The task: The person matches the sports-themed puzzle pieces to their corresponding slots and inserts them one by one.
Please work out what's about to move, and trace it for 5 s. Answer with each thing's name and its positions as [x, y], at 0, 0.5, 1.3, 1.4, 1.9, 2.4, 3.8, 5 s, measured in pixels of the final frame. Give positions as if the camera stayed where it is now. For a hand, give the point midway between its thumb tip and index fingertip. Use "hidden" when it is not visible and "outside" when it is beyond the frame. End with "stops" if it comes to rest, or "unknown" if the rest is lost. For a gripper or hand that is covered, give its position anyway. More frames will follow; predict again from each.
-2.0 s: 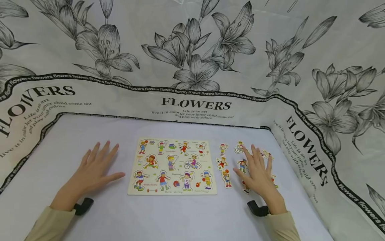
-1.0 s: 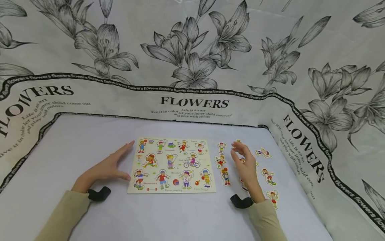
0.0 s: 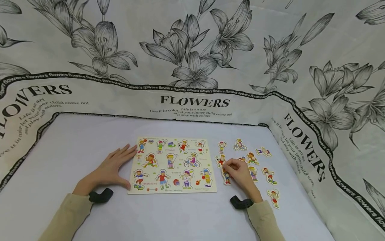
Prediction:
basketball player puzzle piece: [226, 176] [226, 176] [225, 173] [225, 173] [224, 171] [222, 169] [204, 150] [175, 139]
right hand: [229, 166] [229, 174] [228, 172] [228, 172] [228, 170] [226, 168] [209, 150] [180, 139]

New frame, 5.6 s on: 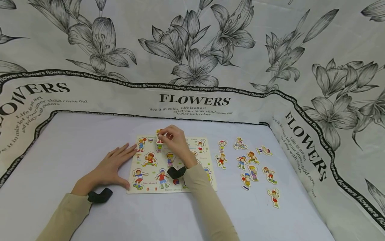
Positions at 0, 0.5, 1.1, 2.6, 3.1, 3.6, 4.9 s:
basketball player puzzle piece: [160, 137] [148, 137] [142, 142] stops
right hand: [165, 135] [154, 136] [148, 139] [147, 143] [146, 143] [156, 136] [209, 129]

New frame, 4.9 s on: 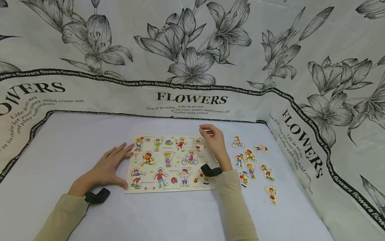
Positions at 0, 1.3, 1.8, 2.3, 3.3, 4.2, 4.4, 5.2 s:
green-shirted gymnast puzzle piece: [219, 143] [219, 143] [219, 143] [219, 144] [219, 143] [218, 141] [217, 140] [207, 131]
right hand: [207, 128] [225, 141] [224, 142] [224, 142] [223, 141] [223, 137] [222, 136] [211, 128]

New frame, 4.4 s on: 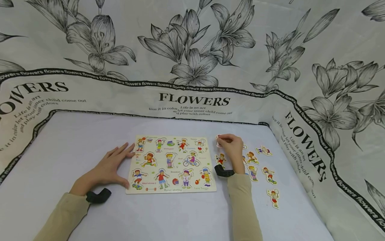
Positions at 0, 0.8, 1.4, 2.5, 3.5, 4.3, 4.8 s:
green-shirted gymnast puzzle piece: [219, 141] [210, 133] [194, 129] [169, 135] [160, 144] stops
right hand: [224, 138] [213, 130] [198, 127] [173, 132] [165, 142] stops

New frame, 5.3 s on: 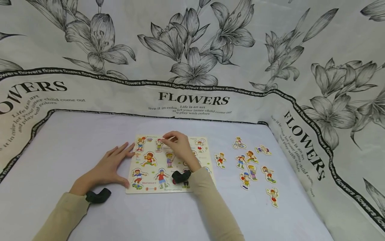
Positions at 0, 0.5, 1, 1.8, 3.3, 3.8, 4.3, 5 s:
red-shirted soccer player puzzle piece: [220, 159] [220, 159] [220, 159] [220, 159] [220, 159] [217, 155] [208, 151] [194, 146]
right hand: [169, 139] [186, 138] [207, 139] [225, 148] [227, 157] [223, 152] [214, 147] [201, 143]

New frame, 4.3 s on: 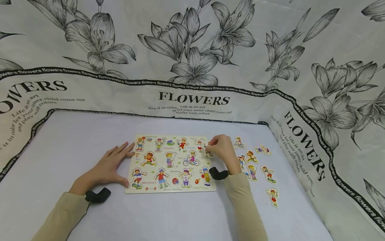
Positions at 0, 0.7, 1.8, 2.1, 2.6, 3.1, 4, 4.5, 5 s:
red-shirted soccer player puzzle piece: [208, 151] [194, 146] [182, 144] stops
right hand: [214, 147] [201, 143] [189, 144] [188, 144] [188, 144] [191, 141] [229, 137] [243, 138] [245, 142]

